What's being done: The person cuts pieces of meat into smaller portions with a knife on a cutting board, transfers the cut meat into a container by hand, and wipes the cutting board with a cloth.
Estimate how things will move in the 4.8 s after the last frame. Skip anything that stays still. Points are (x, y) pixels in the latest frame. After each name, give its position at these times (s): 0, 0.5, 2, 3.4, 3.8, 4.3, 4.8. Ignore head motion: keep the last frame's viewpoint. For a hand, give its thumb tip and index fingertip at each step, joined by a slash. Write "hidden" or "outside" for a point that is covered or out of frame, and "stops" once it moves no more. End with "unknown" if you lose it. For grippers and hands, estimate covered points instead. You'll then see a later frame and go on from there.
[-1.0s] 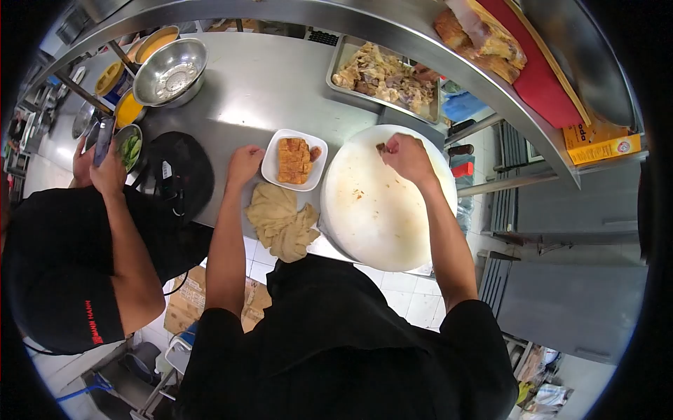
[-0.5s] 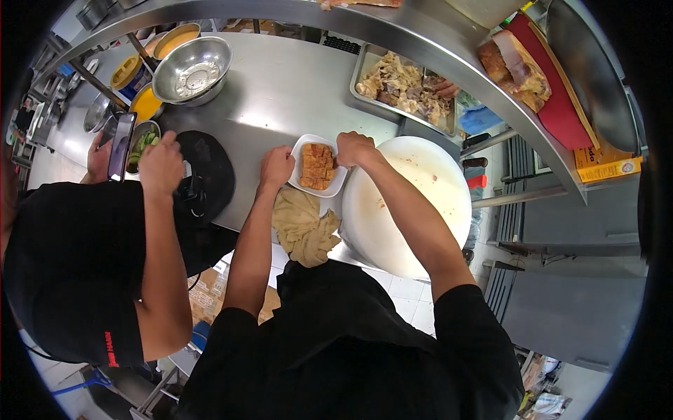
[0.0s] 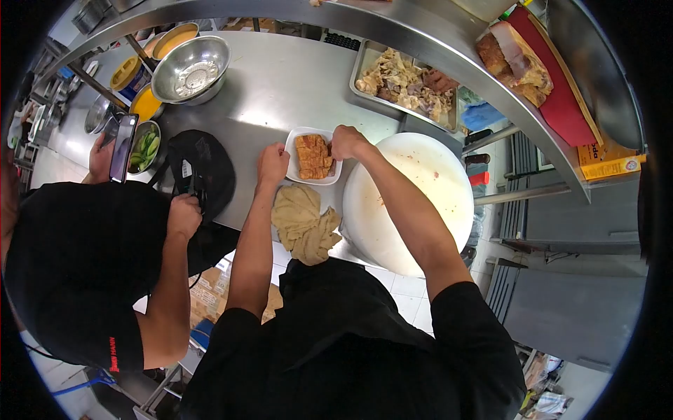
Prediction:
beige cloth: (305, 223) (304, 215) (261, 162) (445, 206) (426, 186) (414, 290) (318, 203)
left hand: (286, 152)/(285, 149) (314, 238)/(305, 213) (267, 182)/(264, 166) (453, 223)/(452, 219) (445, 201)/(443, 191) (410, 291)/(421, 271) (331, 217)/(329, 199)
right hand: (336, 152)/(341, 148) (370, 136)/(376, 128) (429, 298)/(432, 294) (472, 363)/(474, 360) (508, 354)/(512, 349) (422, 335)/(432, 315) (371, 225)/(373, 218)

